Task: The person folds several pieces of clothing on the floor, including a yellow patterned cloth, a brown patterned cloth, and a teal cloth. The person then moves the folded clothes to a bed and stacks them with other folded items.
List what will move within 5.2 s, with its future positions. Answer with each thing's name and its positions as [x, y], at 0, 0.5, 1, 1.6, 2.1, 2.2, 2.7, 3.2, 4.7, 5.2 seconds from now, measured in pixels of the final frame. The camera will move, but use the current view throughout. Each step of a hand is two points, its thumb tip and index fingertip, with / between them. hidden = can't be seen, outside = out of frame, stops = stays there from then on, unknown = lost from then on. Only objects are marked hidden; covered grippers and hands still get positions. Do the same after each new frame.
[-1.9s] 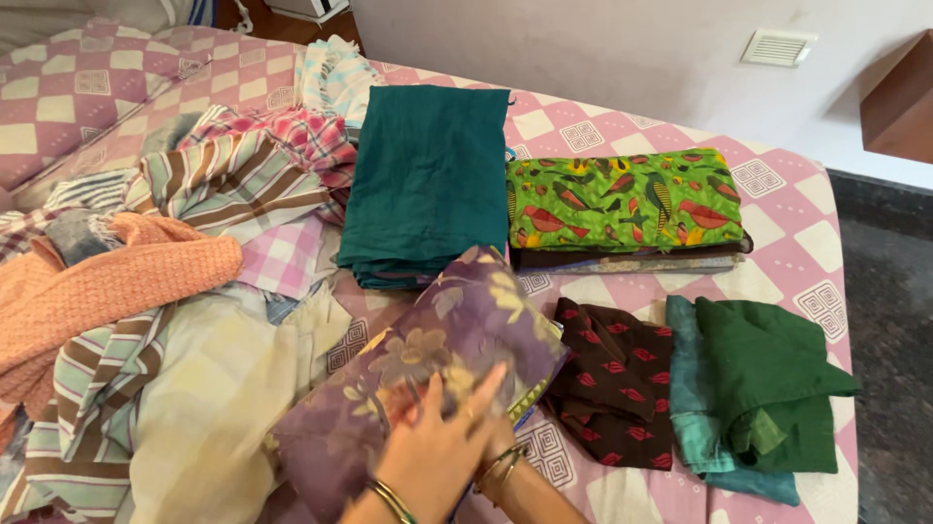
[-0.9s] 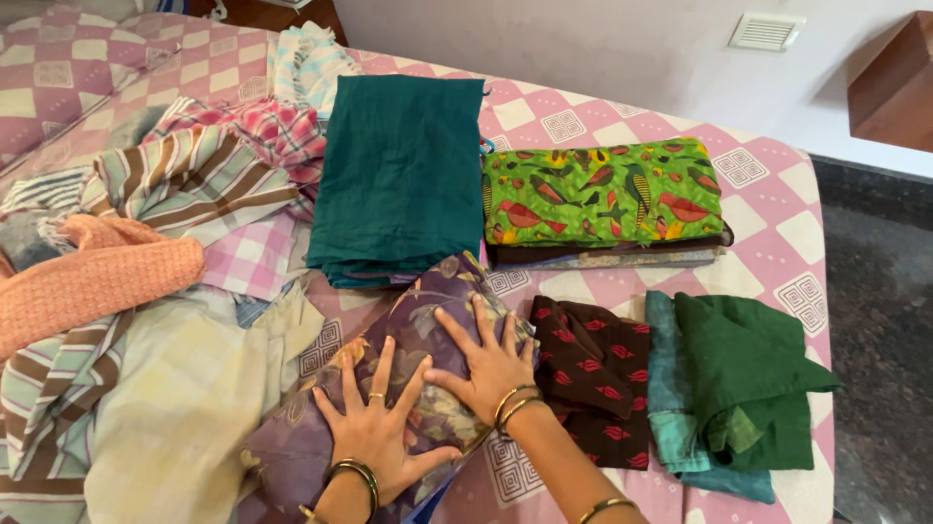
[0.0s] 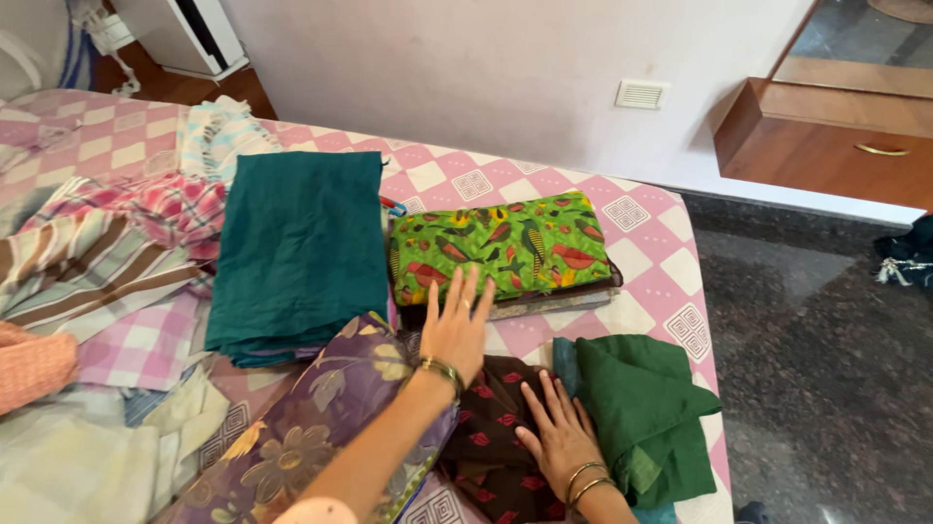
green bird-print cloth: [500, 249] [496, 251] [509, 226] [284, 381] [291, 458] [292, 449] [292, 449] [292, 449] [301, 415] [279, 446]
dark green blouse: [644, 415] [644, 415] [644, 415] [644, 415] [644, 415] [644, 415] [581, 407] [526, 451] [351, 457] hidden
left hand: [478, 332]/[487, 286] [480, 298]/[479, 259] [479, 236]/[499, 205] outside/[278, 468] outside/[393, 459] [466, 507]/[473, 447] [569, 399]/[580, 384] [397, 493]/[373, 444] [251, 489]/[267, 412] [353, 515]/[325, 444]
right hand: [520, 430]/[527, 383] [517, 433]/[526, 386] [520, 440]/[528, 394] [431, 360]/[434, 351] [508, 411]/[525, 383] [564, 413]/[584, 378] [566, 453]/[590, 412] [564, 455]/[553, 417] [336, 446]/[350, 428] [408, 403]/[424, 364]

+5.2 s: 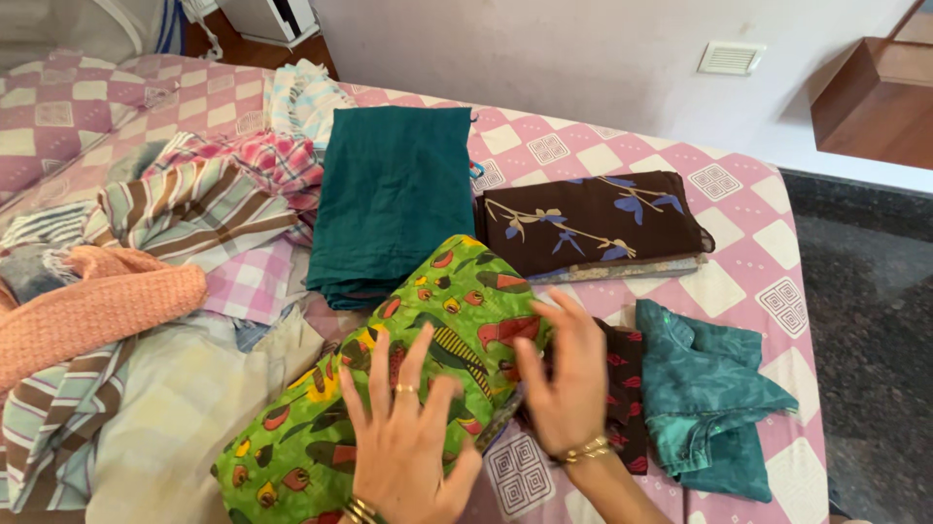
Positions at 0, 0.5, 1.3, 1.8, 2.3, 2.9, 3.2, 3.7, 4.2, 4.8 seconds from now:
green bird-print cloth: [386, 381] [423, 355] stops
brown blouse with red motifs: [615, 393] [615, 393] [621, 384] [647, 358] [633, 338] [599, 225] [596, 232] [606, 229] hidden hidden
brown cloth with blue flowers: [590, 223] [590, 223] [590, 223] [600, 222] [605, 209] [601, 171] [596, 182] [600, 198] [594, 207] [594, 213]
left hand: [471, 444]/[444, 378] [471, 443]/[437, 345] [593, 286]/[588, 251] [566, 243]/[576, 236] [579, 218]/[606, 209] [567, 172]/[608, 136] [584, 193]/[629, 165] [562, 226]/[610, 217] [591, 227]/[581, 212] [578, 286]/[592, 201]
right hand: [522, 349]/[539, 313] [451, 390]/[453, 336] [597, 403]/[650, 354] [650, 397]/[649, 375] [639, 374]/[656, 349] [587, 240]/[609, 238] [593, 216]/[630, 214] [681, 186]/[676, 169] [671, 205]/[659, 193] [611, 236]/[627, 201]

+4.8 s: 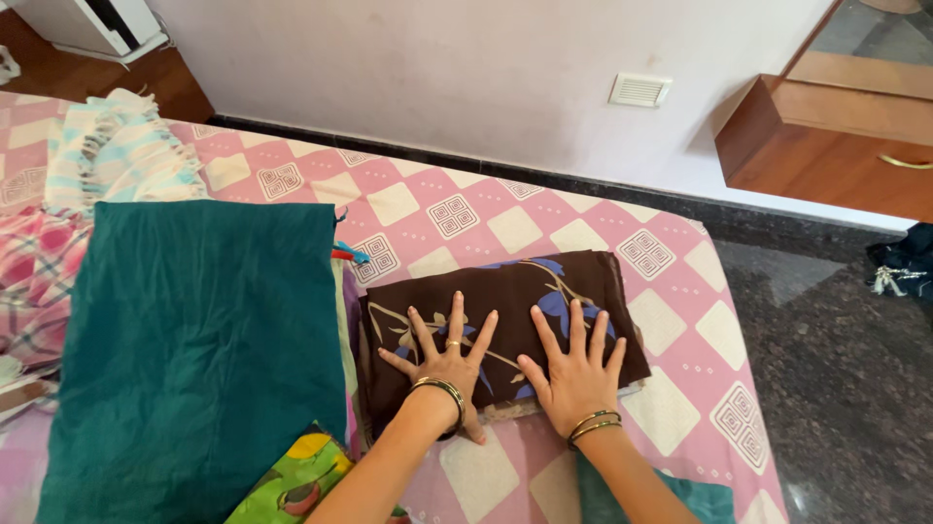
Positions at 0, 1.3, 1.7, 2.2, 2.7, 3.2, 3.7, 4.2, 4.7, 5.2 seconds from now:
brown cloth with blue flowers: [499, 329] [555, 433] outside outside outside outside outside outside outside hidden
left hand: [483, 448]/[494, 313] outside outside outside outside outside outside outside outside outside
right hand: [523, 361]/[539, 311] [675, 459]/[668, 451] outside outside outside [542, 424]/[513, 418] [510, 350]/[505, 345] outside outside outside

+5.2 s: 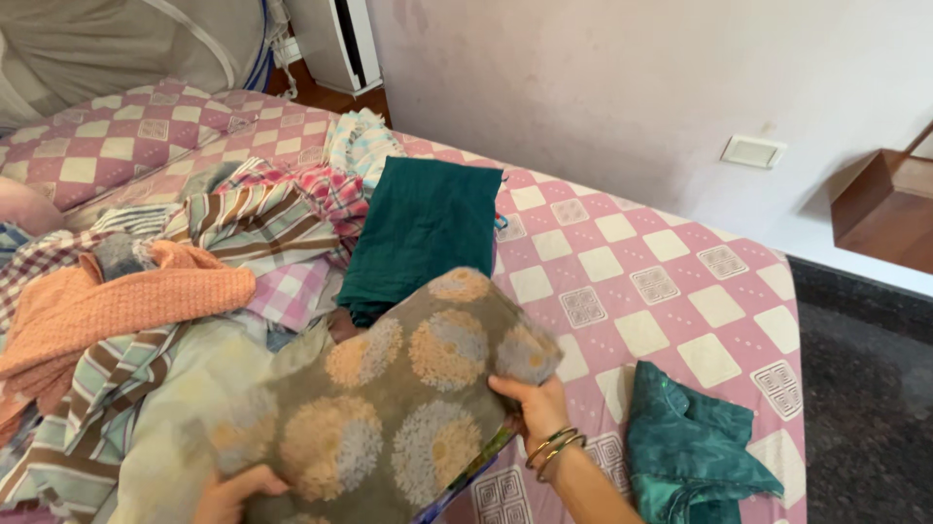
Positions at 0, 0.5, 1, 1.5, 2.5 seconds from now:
olive cloth with round floral print: [379, 415] [395, 380] [417, 377] stops
mottled teal blouse: [692, 448] [692, 448] [694, 456] [610, 324] [407, 350]
left hand: [278, 472]/[272, 431] [295, 472]/[257, 441] [360, 399]/[310, 354] [449, 399]/[420, 323] [339, 307]/[335, 294]
right hand: [496, 370]/[512, 352] [498, 355]/[519, 317] [692, 434]/[763, 409] [657, 323]/[634, 316] [521, 397]/[520, 398]

